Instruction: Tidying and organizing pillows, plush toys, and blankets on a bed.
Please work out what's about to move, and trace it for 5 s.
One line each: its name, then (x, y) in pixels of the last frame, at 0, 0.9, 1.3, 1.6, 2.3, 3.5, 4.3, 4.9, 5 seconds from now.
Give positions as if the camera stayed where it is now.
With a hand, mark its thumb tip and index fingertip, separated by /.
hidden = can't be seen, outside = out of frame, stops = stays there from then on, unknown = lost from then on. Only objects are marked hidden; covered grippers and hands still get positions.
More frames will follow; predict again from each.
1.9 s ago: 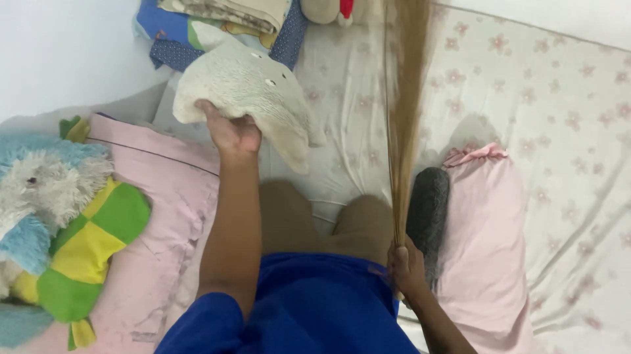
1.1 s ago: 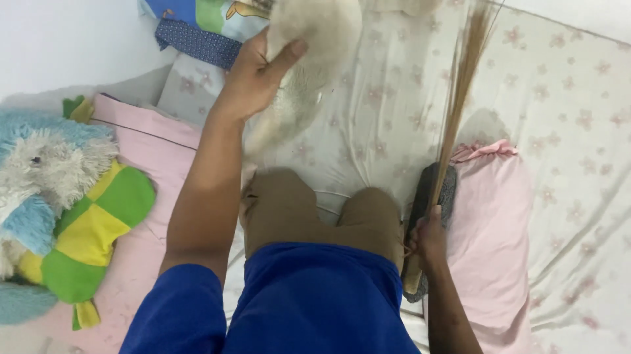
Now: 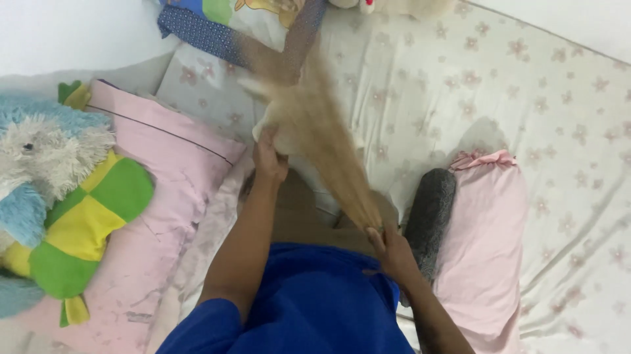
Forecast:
beige star-shaped plush: (288, 118) (261, 154) (270, 143) (287, 100) (276, 105) (281, 106) (275, 165) (273, 160) (279, 151)
stick hand broom: (330, 157) (339, 195) (380, 135) (356, 153) (369, 154) (429, 137) (453, 159) (345, 152) (312, 197)
left hand: (269, 128)/(274, 121) (216, 151)/(229, 136) (273, 141)/(280, 143) (264, 96)/(286, 87) (265, 143)/(270, 142) (271, 130)/(275, 134) (261, 198)/(270, 174) (283, 216)/(300, 193) (284, 213)/(297, 195)
right hand: (382, 229)/(381, 230) (368, 239)/(383, 253) (384, 235)/(389, 241) (381, 237)/(389, 245) (385, 229)/(393, 244) (413, 235)/(406, 245) (426, 234)/(413, 253) (383, 230)/(382, 232) (359, 247)/(378, 252)

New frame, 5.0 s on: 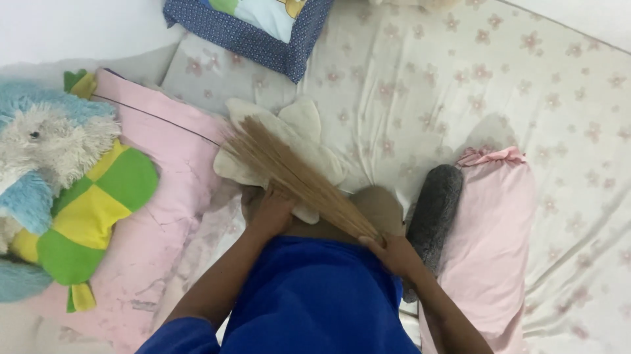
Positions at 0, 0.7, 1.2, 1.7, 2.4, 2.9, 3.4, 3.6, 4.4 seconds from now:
beige star-shaped plush: (284, 148) (298, 112) (326, 108) (323, 88) (392, 118) (435, 157) (441, 168) (443, 168) (434, 45)
stick hand broom: (315, 192) (455, 131) (466, 138) (498, 164) (455, 203) (459, 233) stops
left hand: (287, 208)/(301, 191) (277, 122)/(268, 116) (286, 87)/(295, 82) (271, 64)/(284, 56) (336, 105)/(336, 93) (326, 96)/(322, 91) (337, 126)/(339, 119) (344, 140)/(345, 126) (316, 45)/(324, 51)
right hand: (361, 244)/(381, 249) (424, 233)/(413, 243) (427, 223)/(413, 240) (437, 246)/(410, 241) (408, 245)/(463, 231) (448, 190)/(460, 174) (464, 203)/(451, 184) (463, 208)/(458, 182) (453, 110)/(466, 88)

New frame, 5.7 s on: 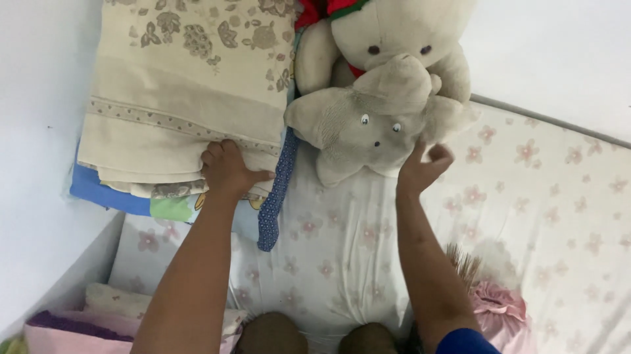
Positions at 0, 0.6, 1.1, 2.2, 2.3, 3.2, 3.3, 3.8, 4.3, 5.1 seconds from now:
beige star-shaped plush: (379, 120) (378, 132) (385, 151) (345, 263) stops
stick hand broom: (461, 267) (461, 267) (461, 267) (461, 267) (461, 267) (440, 255) (442, 265) (416, 291) (431, 264) (508, 258)
fluffy blue and white dolphin plush: outside outside outside outside outside outside outside outside (254, 350) outside
left hand: (273, 177)/(229, 147) (278, 180)/(237, 149) (285, 178)/(245, 147) outside outside outside outside outside (241, 332)/(246, 308) outside/(237, 342)
right hand: (420, 137)/(434, 146) (373, 167)/(366, 179) (349, 172)/(386, 150) outside outside (409, 344)/(404, 343) (405, 351)/(402, 350) outside outside outside

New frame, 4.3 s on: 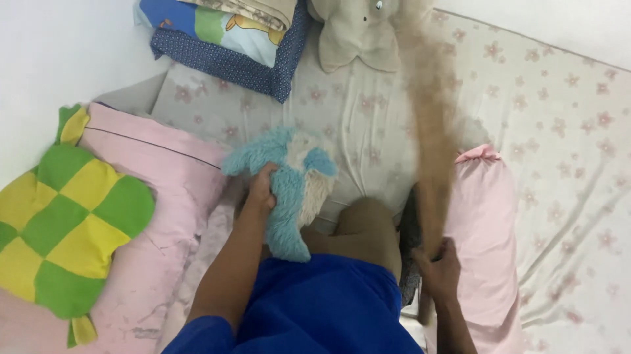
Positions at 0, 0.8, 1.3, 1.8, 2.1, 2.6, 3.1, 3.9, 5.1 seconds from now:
stick hand broom: (434, 167) (497, 128) (388, 126) (376, 170) (408, 125) (329, 189) (387, 134) (481, 153) (471, 171)
fluffy blue and white dolphin plush: (288, 182) (290, 127) (302, 119) (277, 186) (277, 182) (273, 188) (310, 163) (290, 122) (320, 124)
left hand: (277, 166)/(279, 160) (282, 129)/(282, 117) (295, 148)/(296, 139) (301, 240)/(306, 195) (304, 220)/(304, 200) (303, 208)/(305, 203) (284, 143)/(295, 143) (247, 137)/(270, 128) (314, 112)/(309, 100)
right hand: (414, 253)/(431, 243) (400, 222)/(402, 220) (394, 220)/(401, 207) (400, 239)/(414, 224) (382, 232)/(390, 229) (396, 235)/(401, 223) (406, 225)/(413, 215) (415, 241)/(422, 236) (430, 236)/(445, 247)

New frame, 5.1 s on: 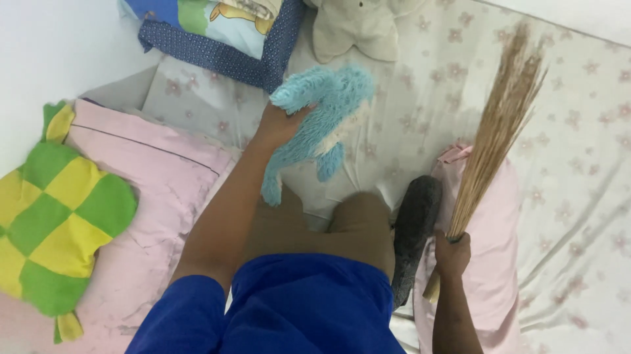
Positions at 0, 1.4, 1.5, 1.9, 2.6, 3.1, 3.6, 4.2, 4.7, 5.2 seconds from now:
stick hand broom: (483, 162) (469, 142) (470, 143) (468, 141) (466, 132) (465, 121) (395, 138) (306, 167) (340, 168) (335, 169)
fluffy blue and white dolphin plush: (320, 120) outside outside (320, 13) (314, 5) (315, 10) stops
green and yellow checkered cushion: (51, 228) (51, 228) (51, 228) (51, 228) (51, 228) (51, 228) (51, 228) (51, 228) (36, 189) (73, 184)
left hand: (313, 107)/(307, 93) (302, 5)/(292, 11) (293, 4)/(285, 19) (292, 40)/(274, 51) (303, 71)/(315, 55) (307, 109)/(311, 92) (331, 184)/(320, 174) (321, 184)/(321, 183) (103, 175)/(33, 179) (67, 166)/outside
right hand: (438, 228)/(453, 238) (425, 189)/(448, 202) (424, 188)/(446, 203) (423, 189)/(445, 203) (420, 179)/(443, 193) (420, 173)/(444, 185) (377, 188)/(394, 188) (337, 230)/(359, 205) (351, 225)/(375, 209) (350, 225)/(376, 209)

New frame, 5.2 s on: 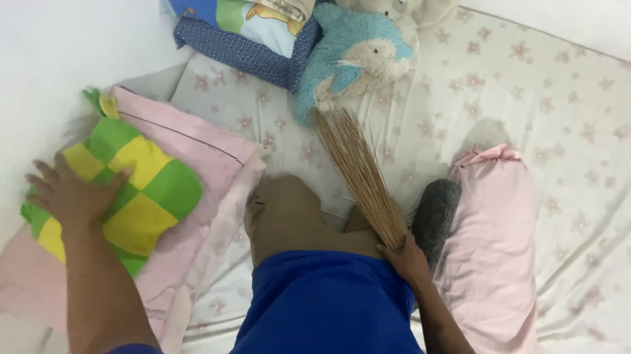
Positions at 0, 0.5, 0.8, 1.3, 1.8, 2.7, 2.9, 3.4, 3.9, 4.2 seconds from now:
stick hand broom: (367, 192) (369, 187) (379, 183) (365, 168) (450, 163) (351, 191) (442, 126) (436, 143) (416, 155) (347, 201)
green and yellow checkered cushion: (113, 195) (125, 221) (220, 153) (346, 148) (316, 147) (295, 181) (304, 175) (330, 157) (290, 177) (289, 176)
left hand: (130, 169)/(62, 149) (121, 189)/(97, 187) (204, 154)/(200, 133) (329, 153)/(325, 136) (317, 147)/(313, 126) (295, 181)/(269, 178) (294, 175)/(283, 173) (307, 148)/(319, 132) (306, 229)/(316, 185) (302, 214)/(310, 183)
right hand: (381, 247)/(406, 234) (380, 248)/(405, 236) (386, 245)/(405, 232) (404, 235)/(414, 224) (423, 246)/(435, 239) (397, 250)/(408, 235) (411, 231)/(424, 227) (413, 240)/(423, 233) (422, 235)/(432, 227) (397, 236)/(401, 224)

